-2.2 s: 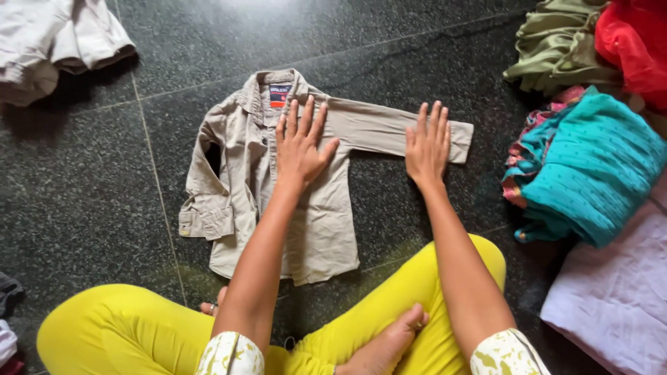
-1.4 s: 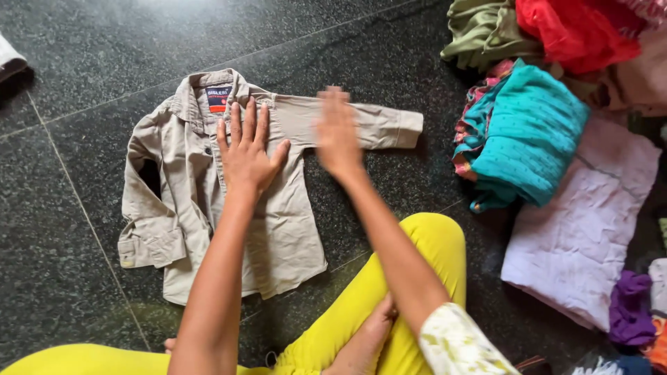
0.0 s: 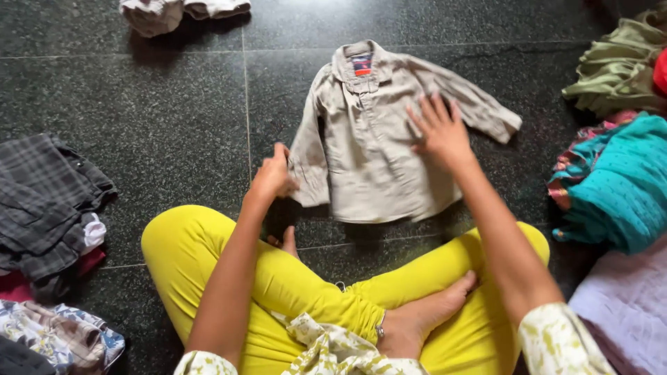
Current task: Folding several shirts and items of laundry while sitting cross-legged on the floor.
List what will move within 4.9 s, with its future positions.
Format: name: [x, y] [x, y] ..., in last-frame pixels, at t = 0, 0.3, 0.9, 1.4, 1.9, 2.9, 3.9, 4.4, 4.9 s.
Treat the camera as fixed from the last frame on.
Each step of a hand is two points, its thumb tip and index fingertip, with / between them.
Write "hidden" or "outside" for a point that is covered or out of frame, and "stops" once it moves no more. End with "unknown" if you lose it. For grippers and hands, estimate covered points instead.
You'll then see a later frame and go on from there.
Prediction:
beige child's button-up shirt: [381, 141] [399, 136] [384, 143] [377, 139] [382, 143] stops
left hand: [292, 176]/[282, 147] [247, 180]/[244, 172] [335, 151]/[338, 125] [319, 149]/[310, 130] [318, 149]/[313, 140] [344, 125]/[324, 110] [328, 128]/[339, 121] [321, 128]/[332, 114] [299, 123]/[315, 95]
right hand: [415, 140]/[407, 104] [411, 168]/[412, 156] [425, 185]/[440, 153] [433, 201]/[446, 190] [441, 208]/[446, 202] [436, 201]/[442, 190] [438, 197]/[444, 189] [447, 176]/[451, 172] [437, 179]/[454, 152]

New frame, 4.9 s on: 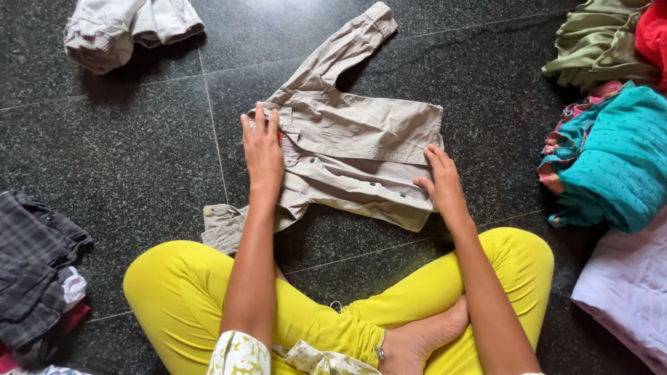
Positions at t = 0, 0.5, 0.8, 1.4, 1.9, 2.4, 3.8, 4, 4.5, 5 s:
left hand: [264, 143]/[277, 111] [275, 130]/[289, 115] [267, 122]/[276, 113] [303, 122]/[313, 110] [313, 104]/[300, 77] [302, 156]/[310, 141] [292, 141]/[298, 139] [318, 122]/[329, 121] [353, 131]/[341, 99] [314, 131]/[298, 105]
right hand: [414, 180]/[427, 151] [414, 182]/[423, 152] [412, 184]/[429, 143] [414, 173]/[419, 163] [400, 185]/[412, 150] [413, 171]/[418, 154] [415, 180]/[412, 176] [405, 163]/[396, 153] [385, 138]/[412, 117] [401, 137]/[422, 113]

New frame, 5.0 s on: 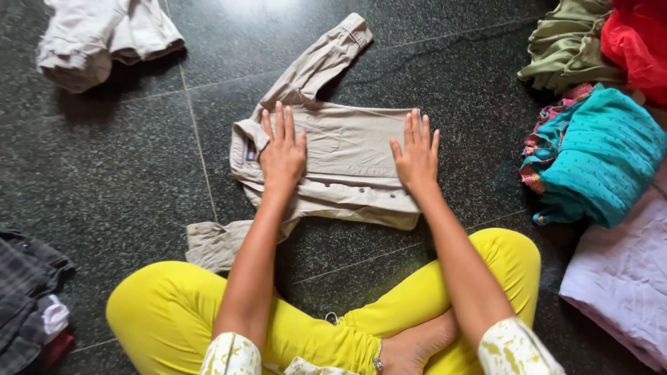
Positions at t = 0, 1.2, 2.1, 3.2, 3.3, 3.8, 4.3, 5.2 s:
beige child's button-up shirt: [338, 161] [335, 160] [345, 154] [346, 148] [347, 145] [347, 146] [349, 141] [342, 143]
left hand: [304, 132]/[287, 106] [297, 137]/[284, 111] [278, 176]/[270, 163] [271, 214]/[260, 196] [276, 213]/[254, 201] [287, 167]/[264, 154] [273, 135]/[264, 138] [277, 188]/[276, 188]
right hand: [391, 136]/[412, 111] [396, 126]/[414, 102] [432, 171]/[433, 169] [413, 182]/[435, 165] [415, 181]/[429, 167] [425, 173]/[435, 162] [430, 164]/[431, 153] [412, 198]/[428, 185]

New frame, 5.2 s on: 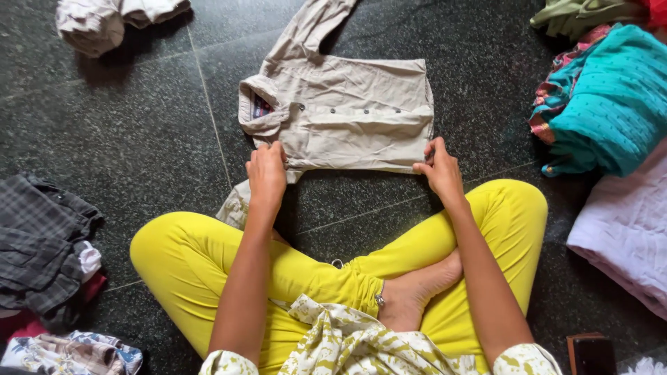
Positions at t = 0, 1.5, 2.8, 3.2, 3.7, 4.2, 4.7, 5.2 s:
beige child's button-up shirt: [342, 112] [341, 138] [336, 144] [336, 140] [331, 140] [338, 135] [323, 132] [331, 136]
left hand: [281, 158]/[280, 159] [310, 169]/[292, 168] [269, 150]/[284, 139] [292, 190]/[286, 168] [284, 129]/[279, 125] [295, 122]/[289, 118] [272, 125]/[271, 111] [302, 192]/[304, 190]
right hand: [415, 166]/[431, 152] [410, 183]/[424, 174] [409, 154]/[410, 145] [401, 162]/[409, 146] [412, 153]/[407, 145] [419, 162]/[418, 150] [409, 181]/[404, 177] [412, 176]/[413, 179]

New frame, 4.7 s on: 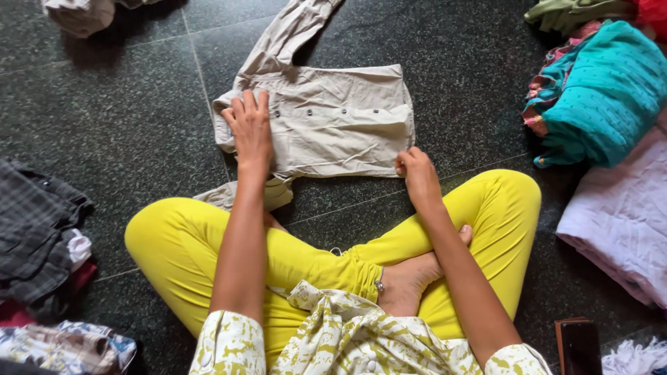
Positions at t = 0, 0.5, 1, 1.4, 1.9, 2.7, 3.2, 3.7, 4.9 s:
beige child's button-up shirt: [319, 121] [326, 125] [330, 130] [322, 130] [325, 138] [326, 141] [325, 140] stops
left hand: [266, 113]/[265, 98] [297, 182]/[299, 180] [318, 170]/[316, 139] [320, 172]/[307, 137] [315, 181]/[302, 148] [231, 166]/[241, 157] [244, 156]/[237, 149] [249, 147]/[240, 144] [318, 183]/[312, 148]
right hand: [405, 170]/[399, 167] [408, 166]/[408, 169] [307, 156]/[322, 129] [360, 151]/[378, 125] [383, 152]/[402, 129] stops

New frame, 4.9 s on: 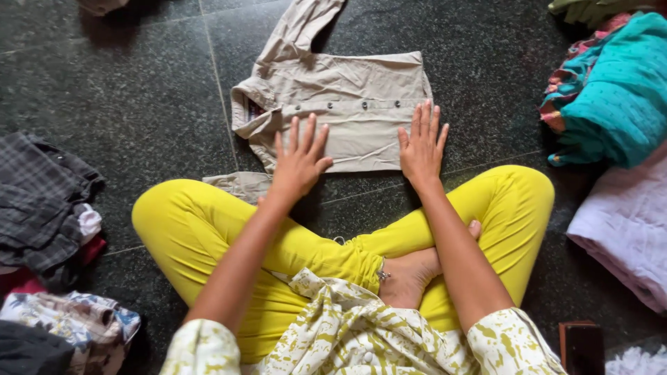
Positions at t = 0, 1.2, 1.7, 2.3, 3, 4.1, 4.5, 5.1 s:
beige child's button-up shirt: [338, 112] [340, 104] [342, 103] [338, 100] [340, 104] [325, 118] [327, 114] [276, 83]
left hand: [332, 158]/[328, 123] [325, 168]/[321, 148] [335, 111]/[330, 92] [333, 91]/[324, 84] [326, 174]/[339, 152] [320, 119]/[291, 94] [318, 113]/[298, 81] [295, 67]/[277, 37]
right hand: [401, 129]/[422, 104] [426, 134]/[442, 121] [404, 152]/[411, 139] [419, 159]/[433, 136] [398, 155]/[403, 149] [335, 121]/[338, 92] [347, 121]/[356, 97] [415, 13]/outside

